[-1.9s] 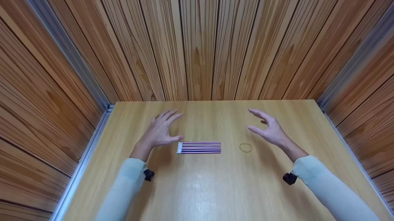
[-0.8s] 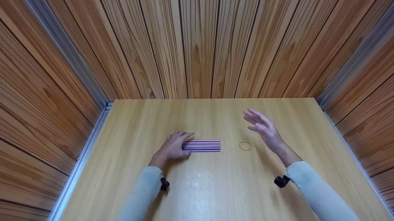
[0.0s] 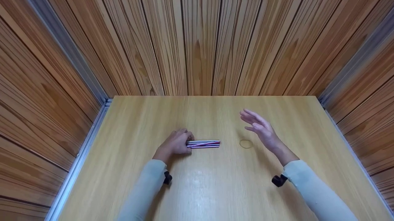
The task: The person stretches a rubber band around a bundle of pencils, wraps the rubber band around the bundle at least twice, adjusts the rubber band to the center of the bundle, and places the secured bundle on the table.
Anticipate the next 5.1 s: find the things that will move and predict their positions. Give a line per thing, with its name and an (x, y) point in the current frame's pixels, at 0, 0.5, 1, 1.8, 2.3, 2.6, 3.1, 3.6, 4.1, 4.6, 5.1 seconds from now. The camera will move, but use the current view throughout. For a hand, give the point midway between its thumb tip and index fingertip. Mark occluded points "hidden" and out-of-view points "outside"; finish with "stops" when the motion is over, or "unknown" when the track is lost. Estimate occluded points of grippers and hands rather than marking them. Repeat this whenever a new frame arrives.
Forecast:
bundle of red striped pencils: (200, 144) (200, 146) (200, 146) (199, 145) (199, 141) (199, 136) (202, 131) (207, 128) stops
left hand: (195, 146) (194, 148) (194, 148) (195, 147) (195, 144) (195, 140) (197, 135) (201, 132) (204, 133) stops
right hand: (251, 118) (249, 118) (249, 118) (243, 122) (240, 124) (241, 124) (239, 125) (232, 128) (228, 130) (229, 132) (228, 134)

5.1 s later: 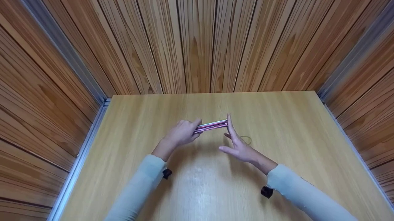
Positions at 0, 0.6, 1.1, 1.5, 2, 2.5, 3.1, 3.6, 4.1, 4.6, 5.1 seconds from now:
bundle of red striped pencils: (207, 127) (204, 128) (203, 128) (202, 129) (202, 129) (195, 127) (193, 127) (192, 128) (192, 129) (191, 130) (189, 131)
tan rubber band: (246, 140) (246, 140) (246, 140) (246, 140) (246, 140) (246, 140) (246, 140) (246, 140) (246, 140) (244, 141) (243, 131)
left hand: (203, 131) (201, 132) (201, 133) (201, 134) (200, 134) (194, 134) (192, 133) (191, 134) (192, 135) (190, 136) (188, 137)
right hand: (227, 131) (224, 134) (223, 135) (223, 135) (224, 135) (232, 132) (241, 136) (245, 144) (248, 145) (248, 145) (245, 134)

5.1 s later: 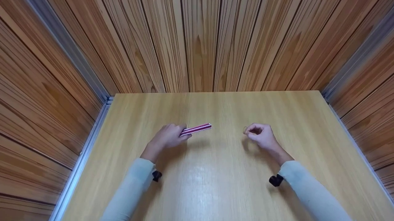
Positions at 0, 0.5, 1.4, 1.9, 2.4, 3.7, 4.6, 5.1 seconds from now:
bundle of red striped pencils: (192, 130) (193, 130) (192, 130) (192, 129) (194, 129) (211, 134) (211, 139) (207, 139)
tan rubber band: (246, 131) (245, 127) (243, 133) (243, 133) (241, 133) (228, 132) (223, 131) (218, 130)
left hand: (191, 136) (191, 137) (191, 136) (191, 136) (193, 135) (208, 138) (211, 142) (208, 144)
right hand: (248, 133) (248, 130) (245, 132) (241, 135) (236, 133) (226, 132) (220, 132) (215, 130)

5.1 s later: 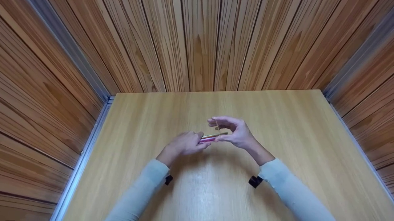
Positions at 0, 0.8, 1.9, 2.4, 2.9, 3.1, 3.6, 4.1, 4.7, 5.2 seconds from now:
bundle of red striped pencils: (207, 139) (201, 125) (208, 116) (210, 122) (214, 132) (214, 134) (210, 132) (204, 116) (208, 112) (209, 117)
tan rubber band: (218, 130) (214, 140) (233, 132) (233, 126) (224, 129) (224, 127) (218, 127) (214, 131) (232, 125) (236, 118)
left hand: (209, 143) (200, 131) (210, 123) (206, 124) (211, 133) (211, 135) (210, 134) (202, 124) (209, 120) (205, 119)
right hand: (216, 129) (213, 151) (233, 127) (229, 121) (221, 128) (219, 127) (217, 129) (213, 139) (230, 119) (232, 114)

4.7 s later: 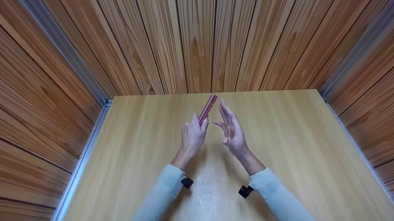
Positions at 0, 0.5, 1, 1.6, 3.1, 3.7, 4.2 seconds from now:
bundle of red striped pencils: (205, 114) (207, 118) (206, 122) (205, 126) (209, 123) (213, 125) (213, 128)
tan rubber band: (229, 126) (233, 119) (223, 122) (217, 124) (224, 121) (228, 124) (224, 127)
left hand: (206, 121) (202, 120) (202, 122) (202, 127) (203, 125) (206, 126) (206, 129)
right hand: (226, 120) (229, 115) (220, 122) (221, 125) (230, 123) (229, 126) (228, 129)

